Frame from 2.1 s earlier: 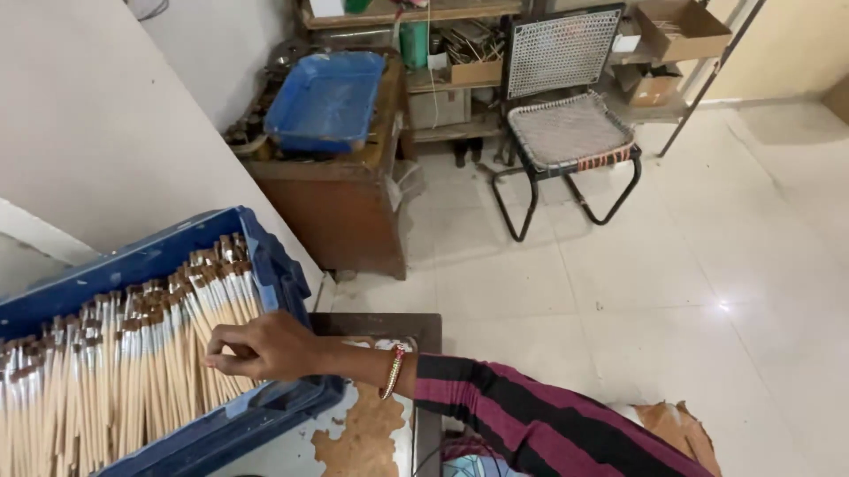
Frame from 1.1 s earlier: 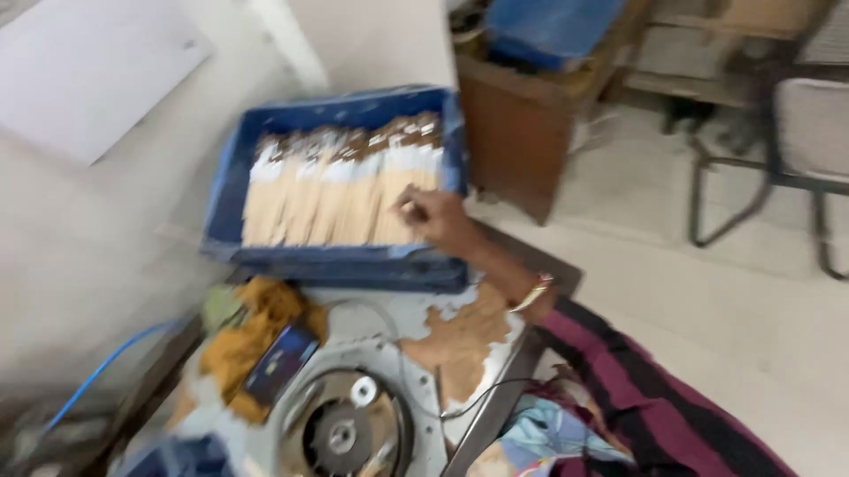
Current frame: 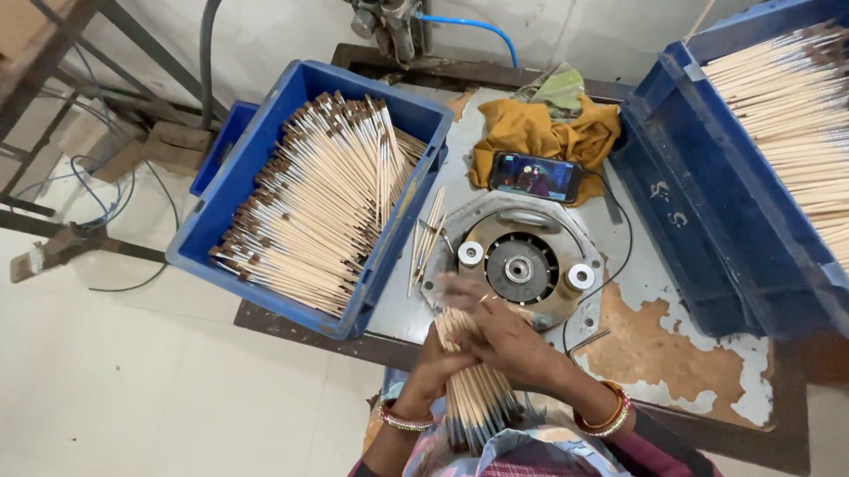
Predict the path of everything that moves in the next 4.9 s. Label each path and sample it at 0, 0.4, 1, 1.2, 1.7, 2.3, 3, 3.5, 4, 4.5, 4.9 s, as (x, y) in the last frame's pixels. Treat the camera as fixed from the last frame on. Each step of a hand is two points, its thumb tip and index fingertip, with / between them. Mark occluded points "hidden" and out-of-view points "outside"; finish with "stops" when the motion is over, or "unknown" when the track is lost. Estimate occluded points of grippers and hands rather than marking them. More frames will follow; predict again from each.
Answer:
large bundle of wooden paintbrushes: (474, 382) (454, 349) (448, 370) (439, 353) (451, 362) (451, 351) (461, 364) (448, 357) (466, 360) (445, 361) (457, 349)
small bunch of wooden paintbrushes: hidden (578, 253) (561, 254) (557, 255) (593, 240) (566, 290) (497, 316) (542, 259) (523, 318) (543, 262) (570, 284)
left hand: (475, 357)/(467, 315) (469, 329)/(454, 306) (452, 338)/(439, 316) (447, 324)/(435, 308) (466, 327)/(446, 301) (473, 327)/(452, 304) (481, 344)/(461, 310) (462, 338)/(446, 306) (492, 350)/(488, 311) (454, 338)/(436, 314) (482, 334)/(469, 302)
right hand: (444, 339)/(435, 322) (580, 274)/(576, 274) (565, 250)/(562, 251) (559, 258)/(555, 255) (561, 258)/(554, 259) (556, 307)/(554, 298) (515, 312)/(509, 295) (545, 263)/(547, 251) (524, 332)/(520, 322) (546, 268)/(544, 255) (545, 308)/(535, 287)

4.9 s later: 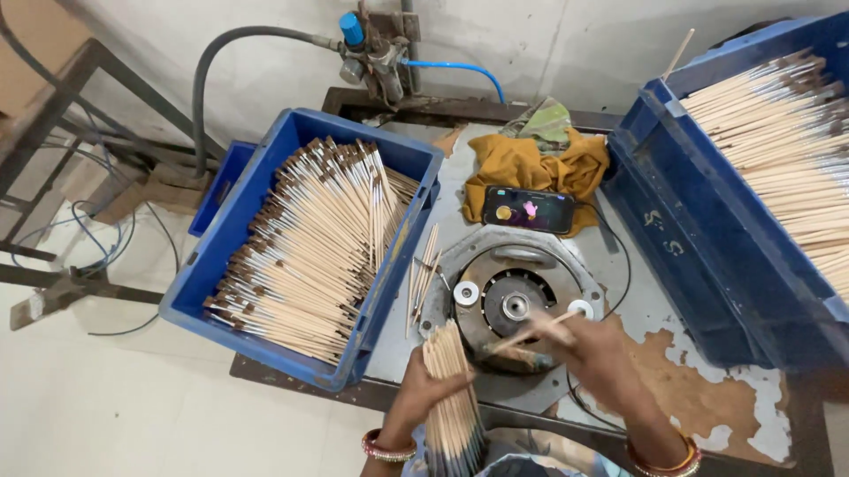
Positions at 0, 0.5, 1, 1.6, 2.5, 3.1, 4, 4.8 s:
large bundle of wooden paintbrushes: (450, 400) (445, 405) (452, 403) (453, 396) (456, 389) (452, 403) (473, 404) (451, 402)
small bunch of wooden paintbrushes: (557, 331) (531, 316) (536, 312) (524, 350) (565, 310) (554, 318) (529, 353) (546, 315)
left hand: (474, 384)/(462, 351) (456, 384)/(443, 360) (464, 384)/(452, 363) (484, 390)/(483, 349) (473, 371)/(449, 339) (462, 382)/(445, 354) (494, 399)/(485, 355) (459, 380)/(444, 361)
right hand: (534, 356)/(523, 335) (525, 322)/(519, 307) (545, 320)/(537, 299) (517, 373)/(512, 362) (542, 322)/(548, 315) (531, 326)/(528, 322) (525, 374)/(513, 358) (533, 320)/(524, 308)

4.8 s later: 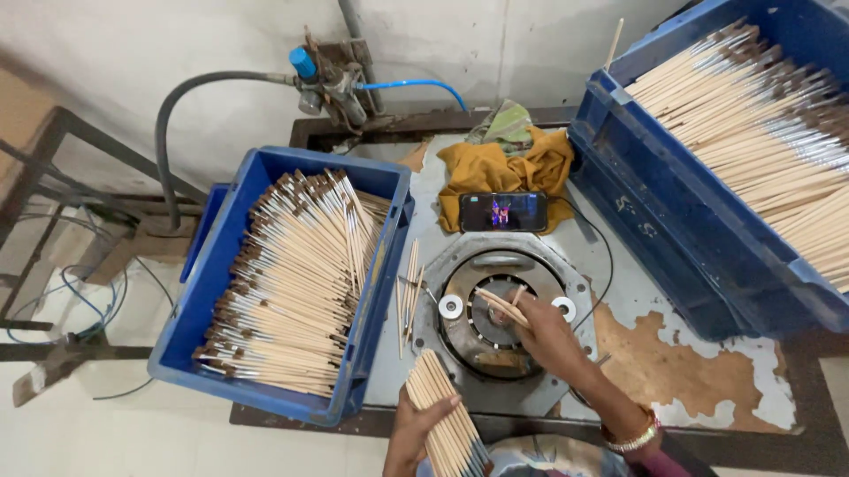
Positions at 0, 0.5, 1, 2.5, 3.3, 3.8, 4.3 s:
small bunch of wooden paintbrushes: (521, 318) (514, 316) (485, 384) (509, 340) (512, 330) (512, 316) (494, 387)
left hand: (448, 394)/(433, 377) (440, 389)/(437, 376) (468, 403)/(457, 371) (461, 398)/(438, 369) (461, 393)/(443, 368) (449, 386)/(447, 376) (478, 410)/(467, 371)
right hand: (509, 324)/(498, 314) (524, 311)/(510, 286) (489, 368)/(486, 341) (504, 333)/(492, 314) (500, 326)/(491, 307) (516, 318)/(512, 305) (487, 382)/(479, 362)

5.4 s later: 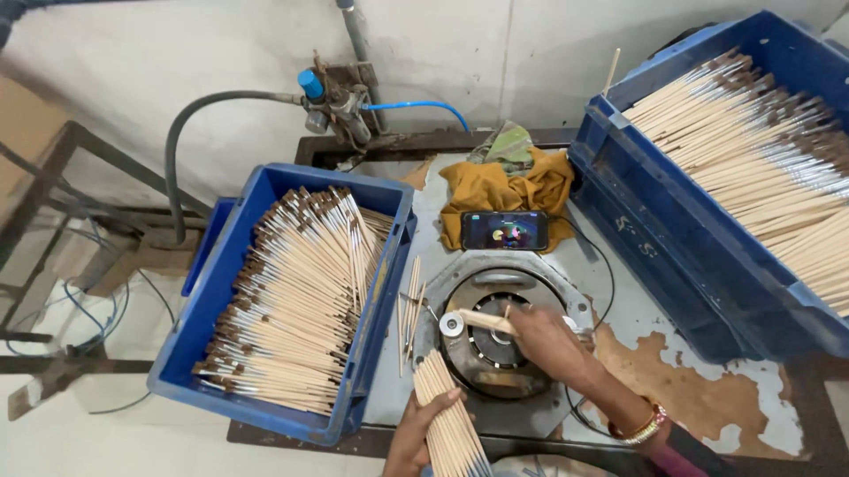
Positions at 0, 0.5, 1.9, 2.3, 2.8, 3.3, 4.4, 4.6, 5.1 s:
large bundle of wooden paintbrushes: (447, 419) (448, 418) (438, 423) (445, 442) (440, 453) (434, 436) (442, 434) (439, 433) (439, 416)
small bunch of wooden paintbrushes: (511, 327) (486, 383) (512, 329) (525, 322) (462, 362) (578, 330) (514, 328) (513, 330) (536, 323)
single bare wooden brush handle: hidden hidden hidden (519, 308) (402, 297) (392, 335) stops
left hand: (458, 400)/(449, 386) (468, 406)/(456, 381) (443, 405)/(438, 394) (443, 415)/(434, 404) (448, 429)/(435, 399) (420, 389)/(427, 384) (428, 395)/(435, 389) (438, 408)/(430, 399) (447, 393)/(431, 383)
right hand: (518, 322)/(511, 300) (484, 363)/(493, 335) (517, 326)/(504, 305) (506, 338)/(495, 327) (454, 355)/(455, 337) (533, 315)/(546, 301) (518, 328)/(502, 303) (510, 331)/(505, 312) (506, 356)/(496, 337)

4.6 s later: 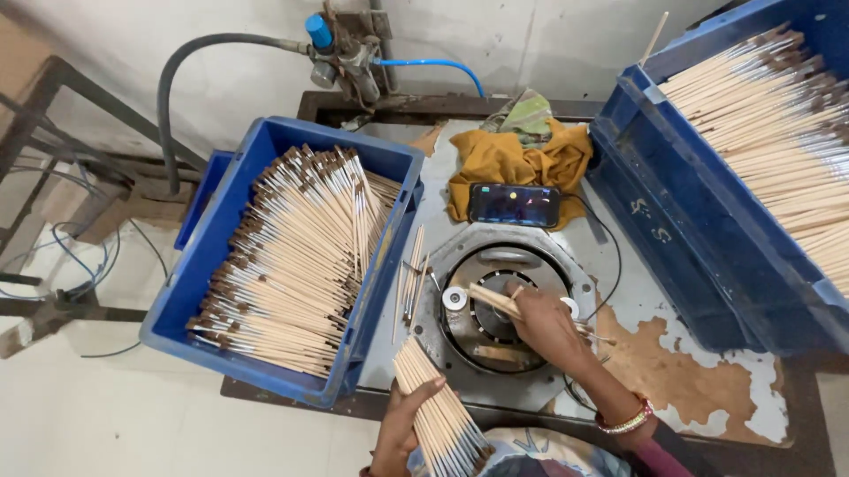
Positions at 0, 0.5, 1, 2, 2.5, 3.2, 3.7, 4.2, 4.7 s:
large bundle of wooden paintbrushes: (438, 408) (439, 393) (442, 403) (452, 404) (437, 409) (450, 399) (452, 408) (466, 408) (465, 405)
small bunch of wooden paintbrushes: (520, 311) (547, 307) (519, 321) (498, 376) (527, 318) (533, 310) (529, 327) (522, 337) (512, 336)
left hand: (438, 384)/(429, 375) (449, 371)/(432, 359) (451, 385)/(436, 366) (466, 398)/(464, 364) (445, 391)/(440, 379) (450, 371)/(447, 358) (460, 384)/(450, 363) (478, 385)/(466, 358) (484, 385)/(473, 359)
right hand: (517, 312)/(513, 293) (514, 338)/(504, 318) (512, 318)/(504, 294) (485, 354)/(495, 337) (525, 316)/(515, 291) (526, 314)/(515, 283) (509, 333)/(508, 315) (491, 342)/(495, 339) (486, 336)/(493, 339)

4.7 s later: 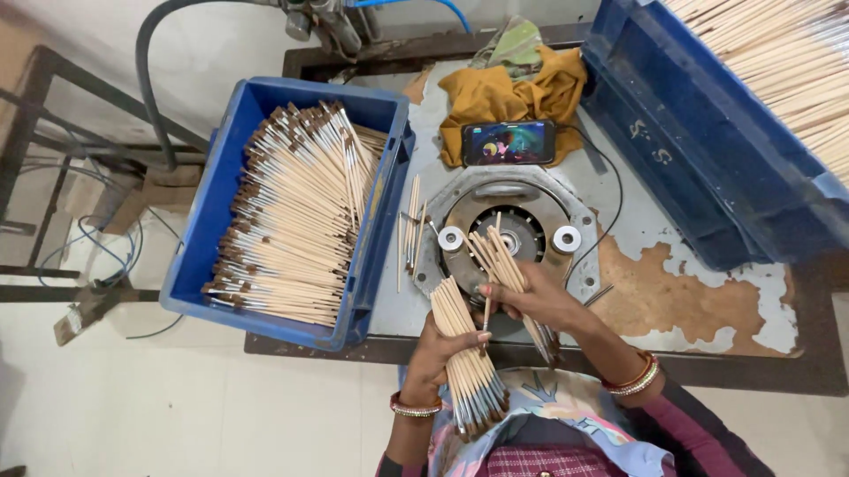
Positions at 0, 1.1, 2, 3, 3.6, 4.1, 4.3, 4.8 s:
large bundle of wooden paintbrushes: (467, 358) (284, 194) hidden hidden hidden hidden hidden hidden
small bunch of wooden paintbrushes: (511, 289) (540, 314) (525, 331) (502, 341) (501, 347) (499, 345) (499, 345) (521, 360)
left hand: (485, 338)/(474, 314) (326, 198)/(308, 169) (496, 347)/(511, 315) (514, 358)/(514, 334) (519, 377)/(521, 357) (526, 377)/(521, 355) (528, 377)/(522, 354) (571, 415)/(563, 384)
right hand: (484, 290)/(493, 293) (527, 307)/(524, 299) (542, 352)/(526, 299) (520, 338)/(508, 321) (520, 359)/(514, 342) (519, 360)/(512, 343) (521, 359)/(512, 341) (524, 400)/(504, 371)

